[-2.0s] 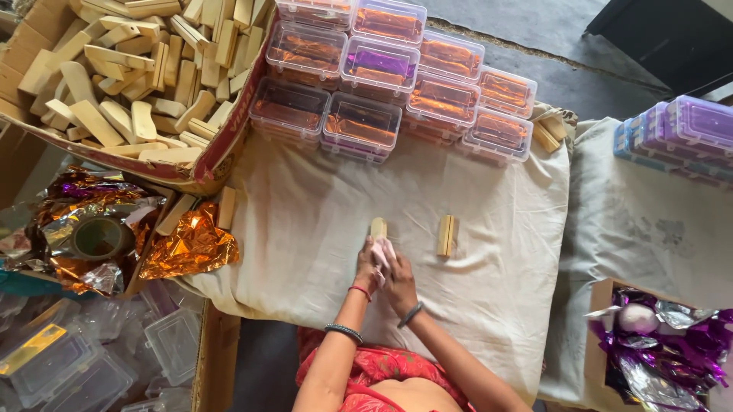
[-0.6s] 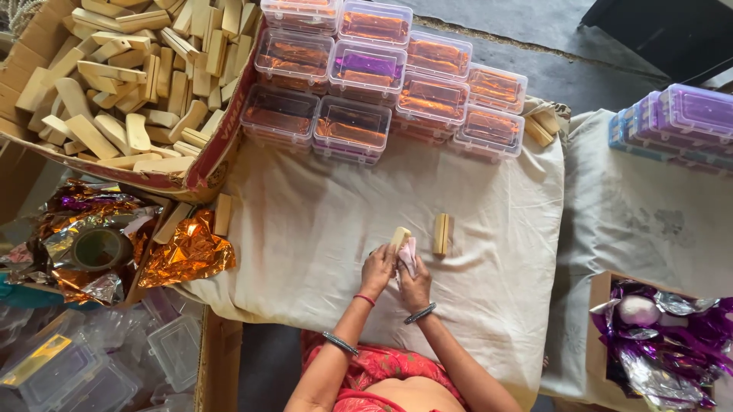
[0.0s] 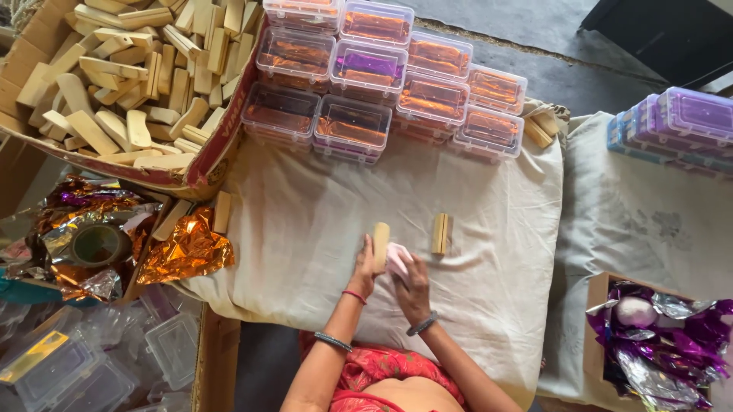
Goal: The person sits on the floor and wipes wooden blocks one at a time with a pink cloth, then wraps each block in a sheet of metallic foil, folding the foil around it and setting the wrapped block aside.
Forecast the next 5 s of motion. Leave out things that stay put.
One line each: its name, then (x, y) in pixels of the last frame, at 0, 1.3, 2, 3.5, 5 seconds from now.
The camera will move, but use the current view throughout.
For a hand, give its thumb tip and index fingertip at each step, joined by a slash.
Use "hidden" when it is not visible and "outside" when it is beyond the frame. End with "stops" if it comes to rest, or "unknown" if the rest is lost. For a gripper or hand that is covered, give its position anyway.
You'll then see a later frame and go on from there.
wooden block: (380, 247) (384, 239) (372, 238) (358, 209) (358, 209)
wooden block: (441, 233) (441, 233) (441, 233) (444, 231) (417, 242)
pink cloth: (397, 259) (383, 258) (387, 246) (470, 262) (404, 254)
left hand: (366, 234)/(382, 242) (371, 232)/(388, 238) (365, 232)/(378, 231) (458, 252)/(438, 233) (397, 260)/(397, 250)
right hand: (394, 272)/(398, 252) (380, 269)/(380, 248) (388, 249)/(387, 235) (461, 269)/(472, 254) (404, 265)/(405, 246)

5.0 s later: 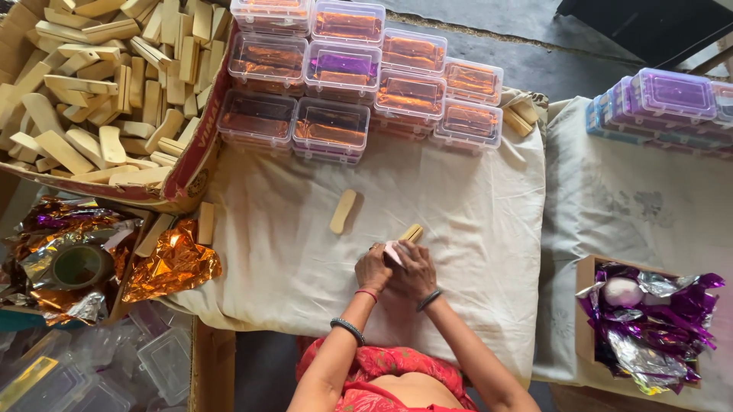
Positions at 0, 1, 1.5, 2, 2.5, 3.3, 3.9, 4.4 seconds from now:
wooden block: (407, 239) (396, 236) (400, 227) (391, 233) (390, 232) (388, 235) stops
pink cloth: (394, 252) (413, 216) (381, 238) (403, 216) (400, 218) (405, 223) (390, 233) (393, 233)
left hand: (388, 259)/(387, 249) (393, 245)/(387, 239) (383, 248)/(382, 239) (383, 234)/(386, 245) (380, 233)/(384, 245) stops
right hand: (395, 263)/(394, 244) (410, 219)/(416, 208) (385, 248)/(384, 228) (400, 225)/(409, 206) (404, 226)/(405, 208) (409, 220)/(411, 215) (386, 241)/(391, 222) (394, 244)/(393, 223)

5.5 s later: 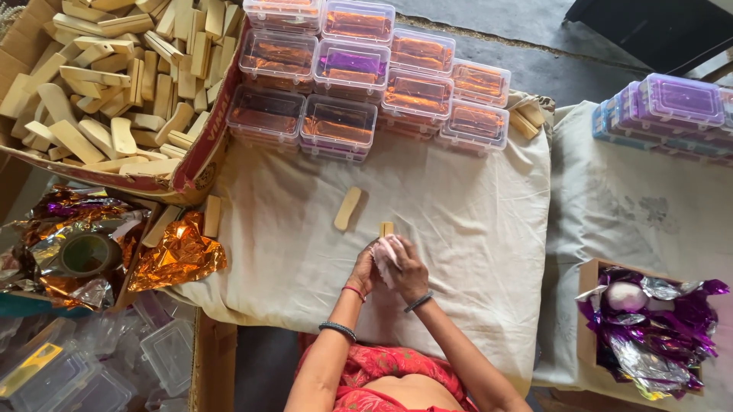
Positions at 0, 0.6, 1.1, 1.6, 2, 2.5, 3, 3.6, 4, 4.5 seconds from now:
wooden block: (387, 235) (381, 250) (384, 238) (382, 242) (384, 240) (384, 228) (384, 242) (385, 260) (374, 254) (373, 250)
pink cloth: (385, 255) (385, 232) (392, 254) (385, 229) (394, 230) (380, 242) (377, 231) (399, 245) (400, 254) (371, 256)
left hand: (379, 239)/(389, 236) (378, 240)/(386, 242) (369, 239)/(382, 232) (378, 238)/(386, 237) (389, 250)/(379, 230) (381, 245)/(386, 240) (379, 247)/(383, 240) (392, 261)/(390, 242) (370, 243)/(382, 245) (361, 239)/(383, 241)
right hand: (388, 259)/(390, 238) (382, 230)/(386, 218) (393, 260)/(395, 239) (381, 229)/(382, 218) (395, 241)/(393, 223) (381, 249)/(382, 229) (376, 237)/(381, 205) (396, 232)/(391, 225) (397, 245)/(403, 238) (373, 266)/(374, 241)

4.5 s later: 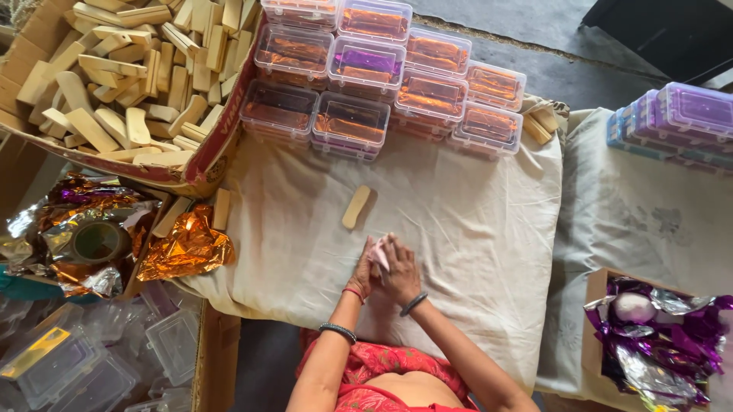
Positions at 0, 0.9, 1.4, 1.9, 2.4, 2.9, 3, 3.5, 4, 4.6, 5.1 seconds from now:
wooden block: (381, 248) (378, 248) (381, 246) (381, 265) (379, 247) (380, 258) (380, 249) (374, 270) (380, 253) (376, 253) (373, 259)
pink cloth: (379, 254) (381, 276) (377, 256) (396, 252) (381, 262) (390, 274) (381, 267) (391, 258) (380, 270) (377, 279) (388, 268)
left hand: (370, 237)/(391, 240) (371, 238)/(388, 251) (372, 238)/(388, 244) (378, 240)/(387, 263) (372, 235)/(387, 250) (372, 238)/(387, 249) (374, 238)/(389, 248) (376, 245)/(391, 255) (373, 244)/(384, 249) (365, 238)/(380, 242) (367, 243)/(379, 253)
right hand: (381, 264)/(383, 239) (383, 284)/(379, 262) (380, 266)/(381, 241) (389, 233)/(388, 240) (379, 269)/(386, 249) (392, 272)/(393, 253) (382, 265)/(384, 247) (384, 243)/(382, 244) (378, 274)/(388, 253) (379, 288)/(379, 265) (389, 260)/(394, 243)

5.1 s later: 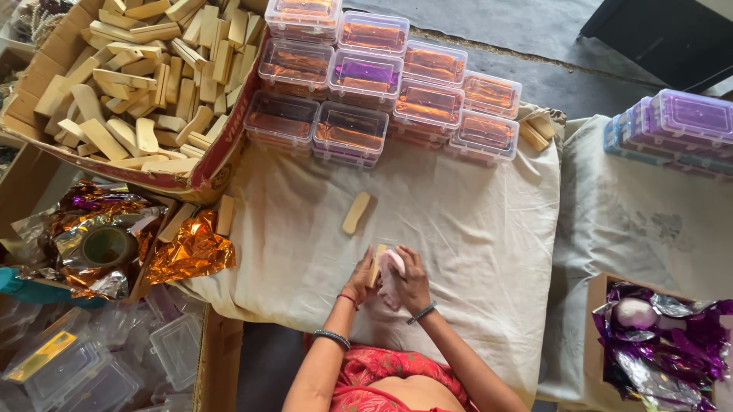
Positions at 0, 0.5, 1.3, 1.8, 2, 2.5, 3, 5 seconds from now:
wooden block: (356, 213) (356, 213) (356, 213) (356, 213) (356, 213) (356, 213) (357, 213) (442, 223)
wooden block: (377, 264) (383, 277) (377, 255) (385, 271) (386, 267) (413, 221) (427, 235) (427, 235)
pink cloth: (392, 272) (398, 270) (376, 266) (392, 303) (446, 277) (477, 269) (472, 269) (466, 245)
left hand: (372, 249)/(383, 259) (389, 254)/(390, 281) (370, 246)/(387, 254) (377, 247)/(387, 259) (392, 252)/(390, 253) (409, 225)/(388, 205) (359, 227)/(346, 211) (368, 317)/(364, 293)
right hand: (392, 264)/(398, 247) (394, 252)/(390, 257) (378, 284)/(380, 254) (407, 317)/(391, 293) (449, 289)/(451, 268) (471, 273)/(483, 257) (468, 276)/(479, 258) (455, 242)/(471, 226)

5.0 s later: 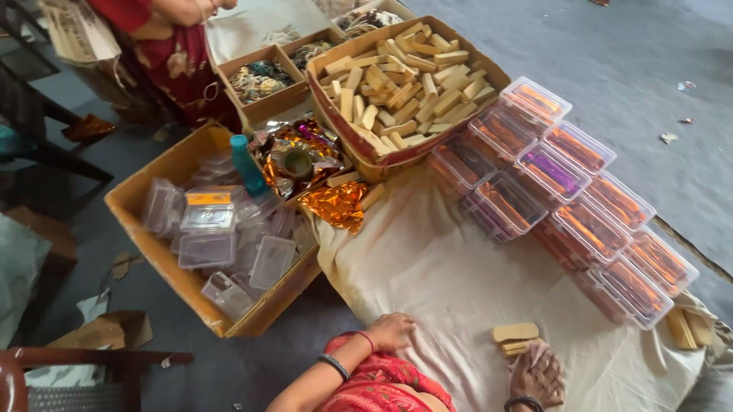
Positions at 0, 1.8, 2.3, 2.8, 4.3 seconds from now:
pink cloth: (535, 357) hidden hidden (532, 342) (526, 345)
orange and silver foil sheet: hidden (269, 167) (262, 165) (288, 171) (422, 269)
left hand: (407, 344)/(417, 325) (271, 169)/(268, 169) (250, 165)/(251, 158) (300, 177)/(304, 176) (426, 259)/(428, 264)

